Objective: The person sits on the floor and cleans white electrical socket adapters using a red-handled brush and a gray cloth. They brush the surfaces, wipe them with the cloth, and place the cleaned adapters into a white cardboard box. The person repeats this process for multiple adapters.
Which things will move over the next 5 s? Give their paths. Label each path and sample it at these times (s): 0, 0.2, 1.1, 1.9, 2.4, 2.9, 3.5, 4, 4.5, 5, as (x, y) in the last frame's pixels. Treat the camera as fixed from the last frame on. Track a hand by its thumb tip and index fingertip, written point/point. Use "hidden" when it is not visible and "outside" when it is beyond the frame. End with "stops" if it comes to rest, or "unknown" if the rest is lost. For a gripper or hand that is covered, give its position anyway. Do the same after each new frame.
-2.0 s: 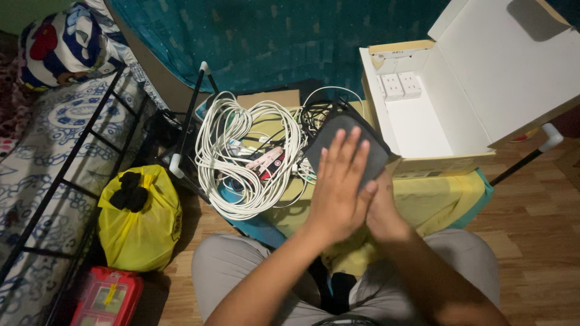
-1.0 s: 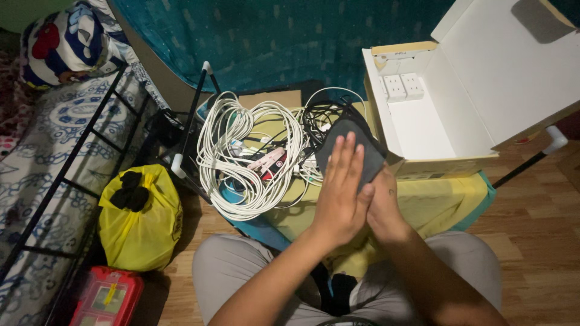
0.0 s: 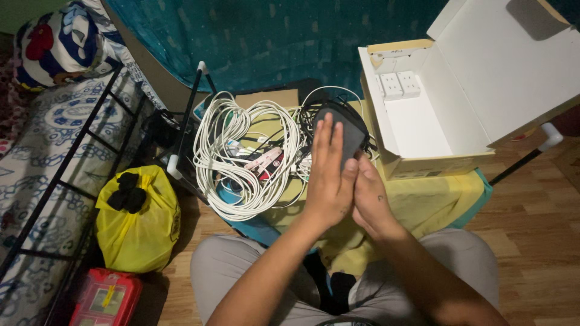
gray cloth: (341, 136) (337, 133) (367, 178) (335, 139) (306, 133) (260, 146) (254, 145) (247, 143) stops
white socket adapter: (349, 180) (346, 191) (356, 147) (356, 181) (349, 166) (381, 155) (436, 47) hidden hidden hidden
left hand: (352, 159)/(338, 123) (338, 149)/(323, 114) (395, 222)/(384, 179) (352, 159)/(335, 120) (287, 134)/(287, 119) (252, 133)/(226, 115) (270, 161)/(251, 138) (290, 176)/(285, 155) (361, 164)/(366, 138) (377, 145)/(388, 131)
right hand: (349, 159)/(339, 140) (345, 161)/(331, 148) (381, 171)/(360, 148) (359, 155)/(336, 148) (363, 147)/(335, 141) (388, 133)/(372, 119) (433, 63)/(441, 17) (415, 73)/(403, 39) (398, 69)/(396, 63) (405, 74)/(404, 68)

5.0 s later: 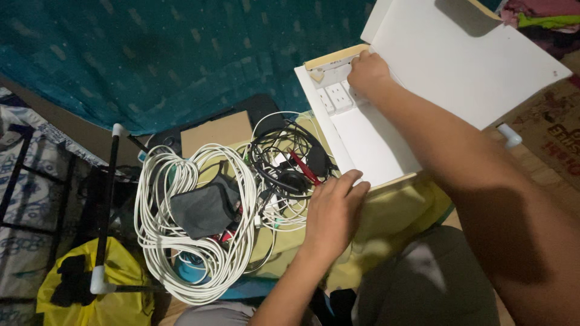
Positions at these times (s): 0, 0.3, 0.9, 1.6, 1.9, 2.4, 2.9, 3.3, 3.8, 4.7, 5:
black wired headset: (288, 164) (288, 164) (288, 164) (288, 164) (288, 164) (292, 175) (293, 125) (324, 104) (342, 121) (435, 98) (435, 101)
left hand: (357, 201)/(366, 184) (357, 201)/(368, 186) (355, 203)/(367, 187) (302, 248)/(306, 236) (264, 293)/(265, 280) (256, 303)/(256, 290) (252, 303)/(253, 291) (273, 257)/(272, 247) (273, 148)/(273, 136) (272, 114)/(275, 115) (244, 67)/(249, 58)
right hand: (364, 83)/(361, 77) (365, 87)/(365, 79) (363, 84)/(362, 79) (314, 118)/(312, 109) (300, 206)/(294, 193) (279, 202)/(282, 187) (304, 137)/(308, 125) (352, 106)/(347, 97) (363, 109)/(349, 98) (555, 110)/(529, 82) (528, 101)/(504, 90)

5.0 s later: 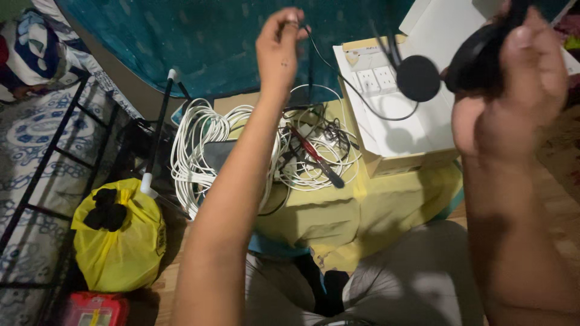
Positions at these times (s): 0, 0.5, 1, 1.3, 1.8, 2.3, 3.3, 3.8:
black wired headset: (449, 56) (423, 71) (422, 76) (446, 97) (484, 111) (424, 90) (482, 95) (412, 94)
left hand: (292, 23)/(298, 16) (362, 8)/(353, 7) (411, 55)/(389, 57) (341, 48)/(321, 53) (309, 32)/(294, 57) (383, 57)/(377, 45) (296, 45)/(276, 65) (296, 79)/(304, 76)
right hand: (518, 42)/(502, 37) (402, 56)/(419, 61) (393, 74)/(405, 34) (475, 62)/(485, 55) (502, 81)/(528, 55) (414, 67)/(425, 63) (486, 75)/(497, 60) (395, 87)/(400, 73)

